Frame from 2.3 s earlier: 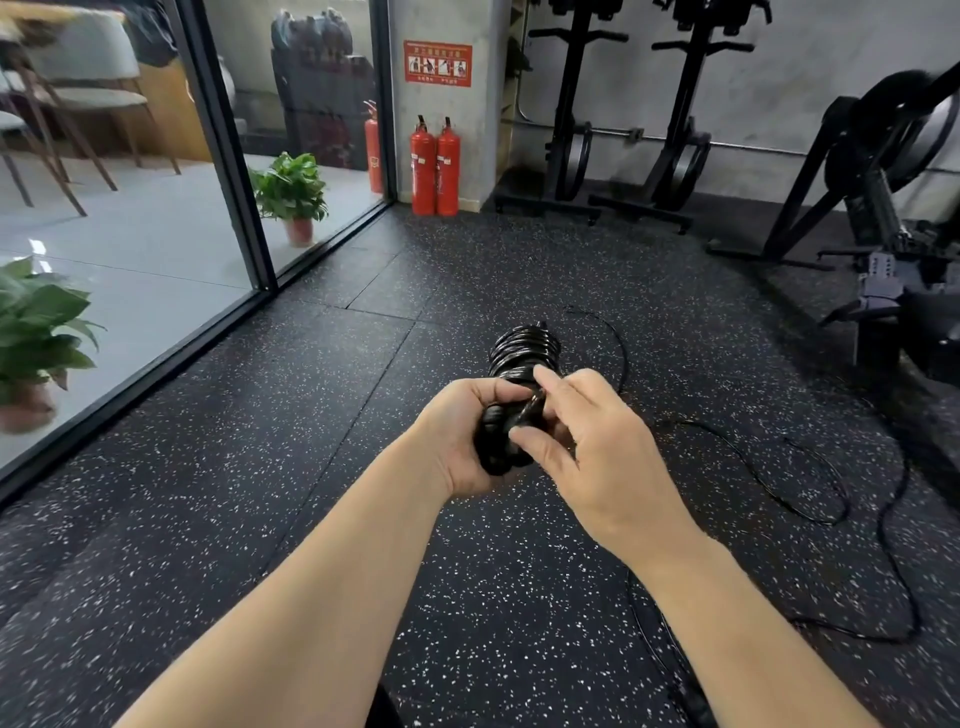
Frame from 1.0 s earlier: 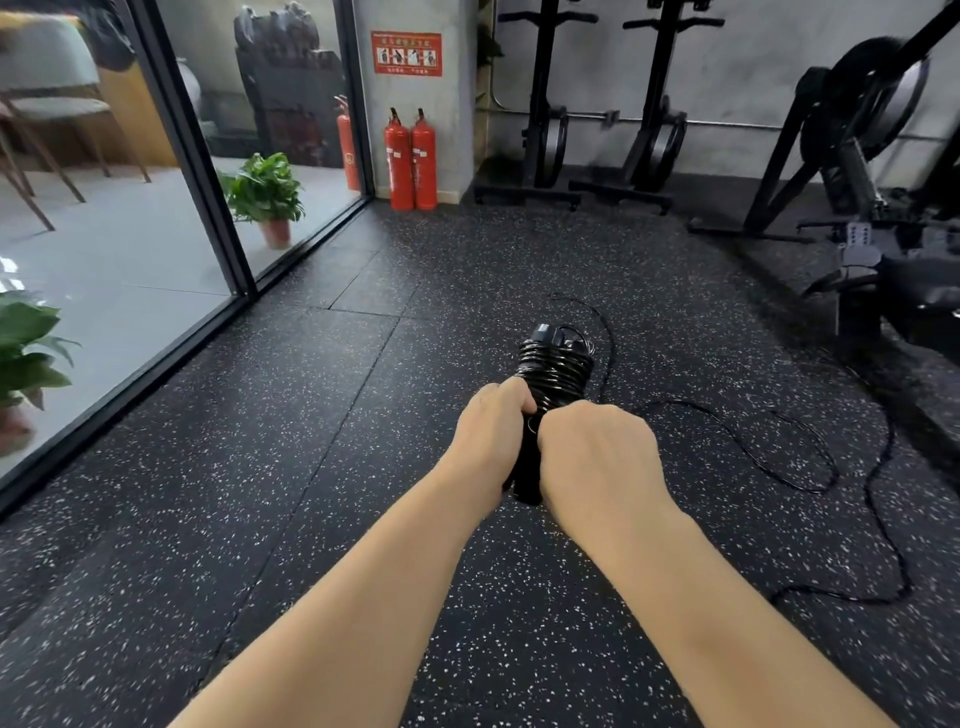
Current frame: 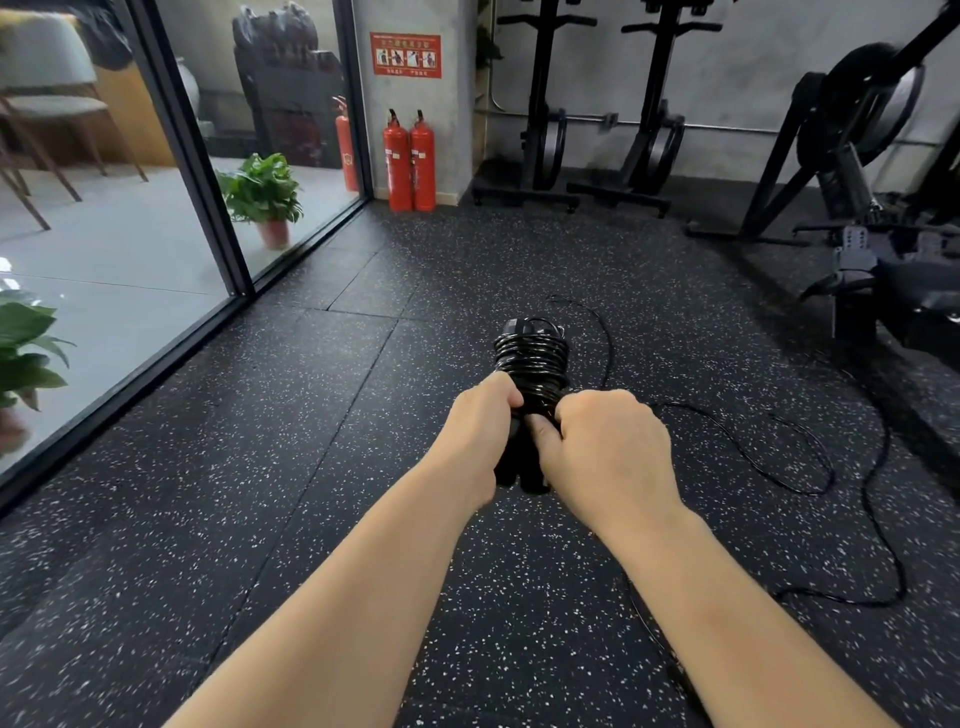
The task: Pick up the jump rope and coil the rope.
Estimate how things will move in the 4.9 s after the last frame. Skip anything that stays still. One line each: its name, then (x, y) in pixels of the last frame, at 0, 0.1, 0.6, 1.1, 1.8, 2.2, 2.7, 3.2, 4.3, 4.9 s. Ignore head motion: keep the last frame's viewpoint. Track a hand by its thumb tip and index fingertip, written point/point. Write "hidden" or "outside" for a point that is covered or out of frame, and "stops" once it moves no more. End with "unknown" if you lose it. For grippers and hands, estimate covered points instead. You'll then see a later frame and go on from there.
black jump rope with foam handles: (528, 399) (527, 397) (531, 398) (530, 412) (549, 414) (546, 420) (543, 429) (557, 421) (568, 425) (562, 410)
left hand: (518, 405)/(522, 412) (515, 399)/(523, 407) (522, 407)/(528, 406) (512, 424)/(522, 416) (536, 421)/(540, 427) (544, 428)/(546, 435) (532, 410)/(536, 432) (571, 430)/(565, 429) (579, 441)/(566, 418) (566, 424)/(560, 402)
right hand: (530, 401)/(563, 430) (529, 401)/(566, 432) (535, 408)/(581, 446) (527, 424)/(567, 440) (571, 409)/(568, 429) (550, 418)/(562, 437) (548, 399)/(555, 421) (568, 390)/(570, 414) (602, 388)/(597, 407) (633, 354)/(631, 367)

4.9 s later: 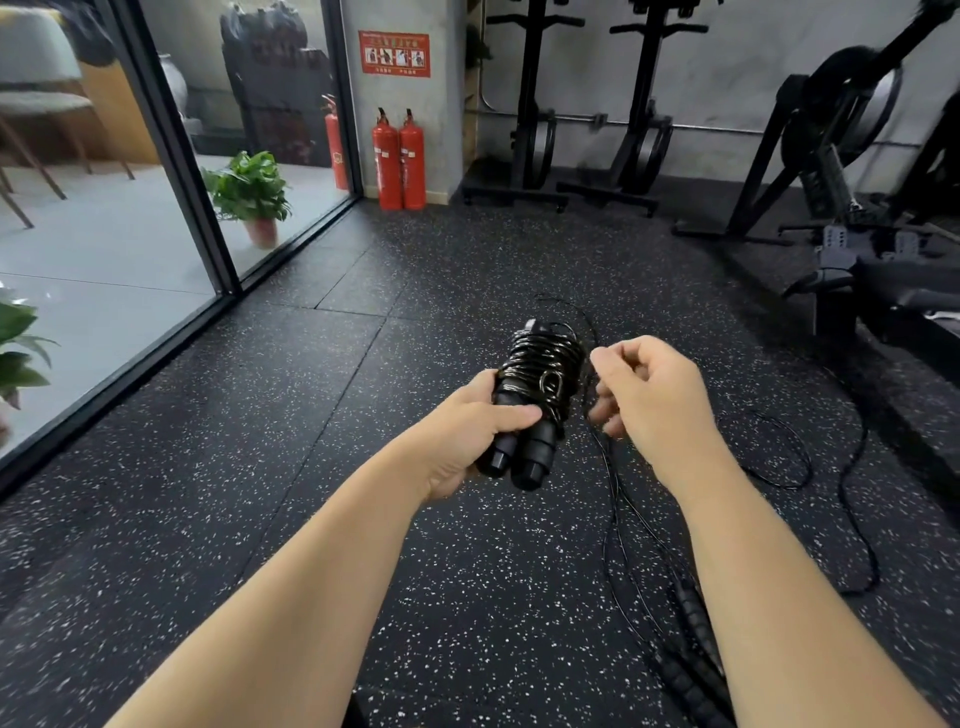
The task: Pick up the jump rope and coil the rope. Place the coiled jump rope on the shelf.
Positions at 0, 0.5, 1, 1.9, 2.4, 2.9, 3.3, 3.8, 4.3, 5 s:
black jump rope with foam handles: (531, 402) (543, 405) (579, 432) outside outside outside outside outside outside outside
black jump rope with foam handles: (694, 684) (694, 684) (694, 684) (694, 684) (694, 684) (694, 684) (694, 684) (694, 684) (694, 684) (697, 706)
left hand: (534, 416)/(530, 394) (549, 422)/(541, 386) (572, 441)/(577, 408) outside outside outside outside (865, 727)/(872, 718) (762, 637)/(768, 631) (683, 677)/(679, 677)
right hand: (596, 347)/(595, 360) (547, 388)/(545, 395) (569, 413)/(571, 419) outside outside outside outside outside outside (765, 703)/(747, 686)

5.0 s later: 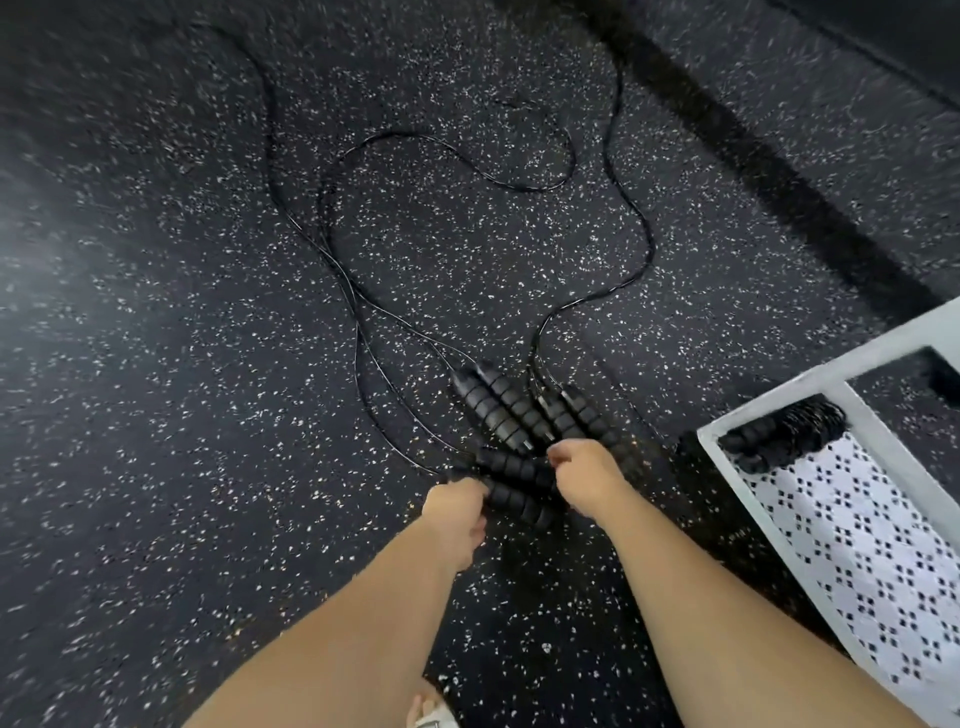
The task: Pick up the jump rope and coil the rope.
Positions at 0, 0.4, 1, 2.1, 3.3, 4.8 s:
black jump rope with foam handles: (514, 486) (501, 497) (307, 538) hidden hidden hidden
left hand: (478, 492)/(476, 492) (489, 487)/(482, 494) (343, 481)/(287, 476) unknown
right hand: (565, 464)/(548, 451) (520, 483)/(516, 469) (319, 539)/(348, 555) unknown

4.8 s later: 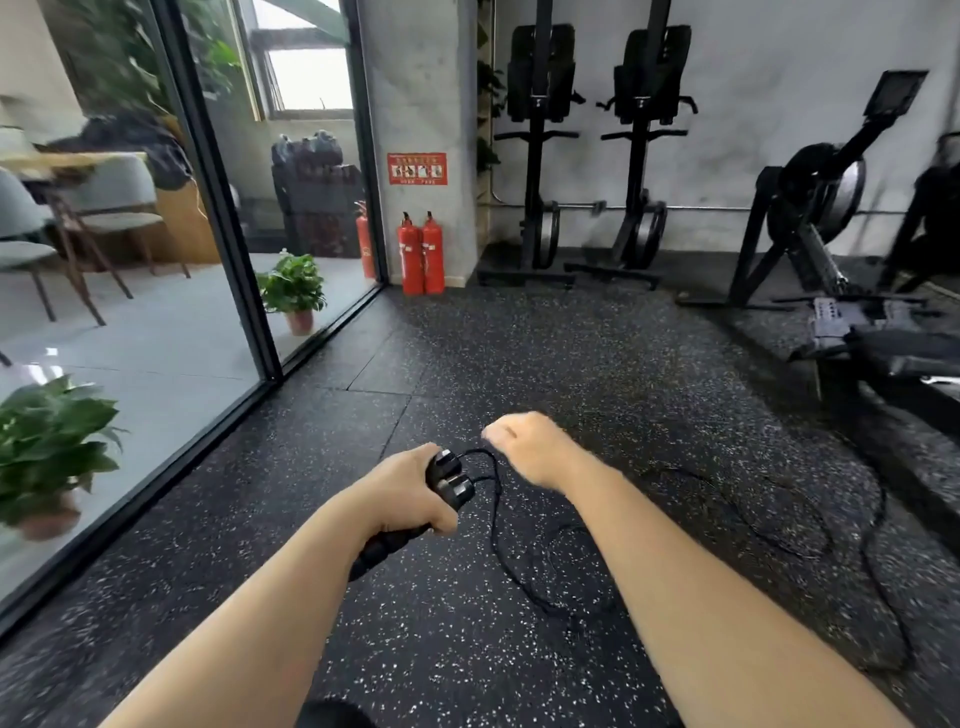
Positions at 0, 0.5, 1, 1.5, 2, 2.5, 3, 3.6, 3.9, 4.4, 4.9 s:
black jump rope with foam handles: (414, 513) (444, 527) (452, 514) (449, 501) (460, 509) (522, 492) (498, 488) (478, 511) (514, 541) (470, 477) (429, 473)
left hand: (446, 532)/(442, 487) (479, 524)/(458, 491) (487, 517)/(465, 490) (476, 508)/(453, 487) (492, 524)/(478, 495) (539, 511)/(540, 452) (525, 508)/(513, 482) (473, 519)/(470, 497) (512, 543)/(505, 527) (487, 503)/(470, 479) (445, 500)/(429, 484)
right hand: (494, 430)/(498, 453) (513, 413)/(540, 456) (531, 381)/(546, 431) (493, 422)/(493, 463) (530, 408)/(563, 452) (536, 450)/(534, 462) (523, 491)/(530, 495) (501, 446)/(546, 463) (501, 453)/(551, 487) (528, 478)/(542, 509) (503, 483)/(528, 525)

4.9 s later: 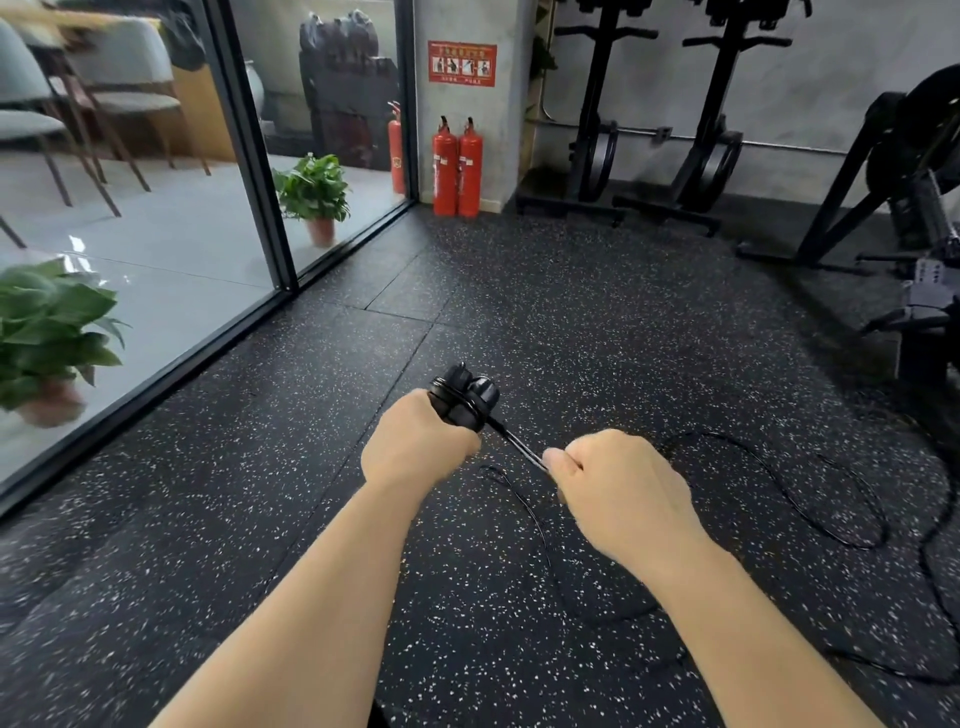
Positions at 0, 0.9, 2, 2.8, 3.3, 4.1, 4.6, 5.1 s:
black jump rope with foam handles: (453, 410) (613, 497) (551, 427) (508, 432) (626, 535) (563, 407) (527, 389) (479, 398)
left hand: (468, 445)/(450, 423) (629, 543)/(609, 490) (569, 473)/(526, 452) (491, 451)/(475, 424) (601, 526)/(600, 506) (575, 468)/(572, 409) (544, 440)/(531, 403) (479, 430)/(458, 403)
right hand: (553, 435)/(584, 495) (614, 417)/(618, 466) (583, 412)/(593, 476) (592, 418)/(642, 478) (619, 426)/(704, 480) (564, 452)/(578, 400) (556, 439)/(545, 472) (575, 479)/(579, 522)

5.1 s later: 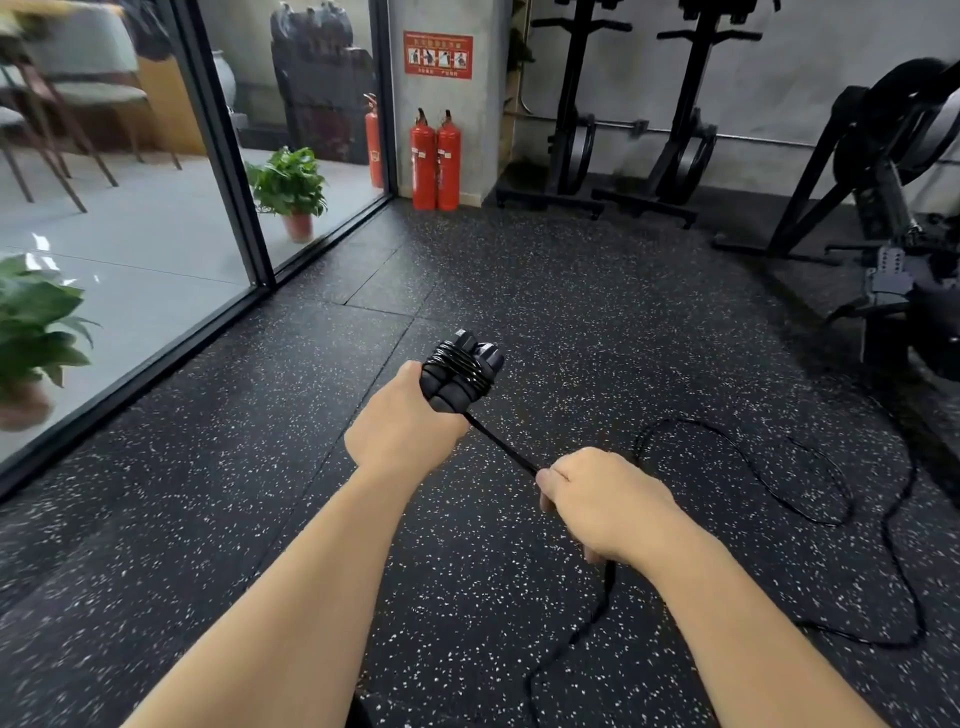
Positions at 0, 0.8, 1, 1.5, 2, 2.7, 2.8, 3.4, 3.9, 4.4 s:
black jump rope with foam handles: (451, 384) (450, 371) (504, 383) (460, 379) (468, 390) (600, 528) (607, 521) (610, 493) (520, 377) (420, 369)
left hand: (453, 416)/(432, 390) (446, 402)/(425, 366) (501, 422)/(480, 388) (463, 419)/(444, 386) (444, 415)/(436, 389) (561, 512)/(571, 495) (566, 512)/(573, 498) (583, 520)/(642, 433) (536, 431)/(529, 400) (456, 391)/(445, 386)
right hand: (546, 460)/(550, 502) (541, 462)/(545, 500) (525, 433)/(524, 396) (515, 405)/(521, 456) (535, 424)/(544, 456) (562, 405)/(619, 449) (565, 407)/(612, 454) (571, 423)/(593, 454) (592, 409)/(600, 458) (555, 431)/(605, 477)

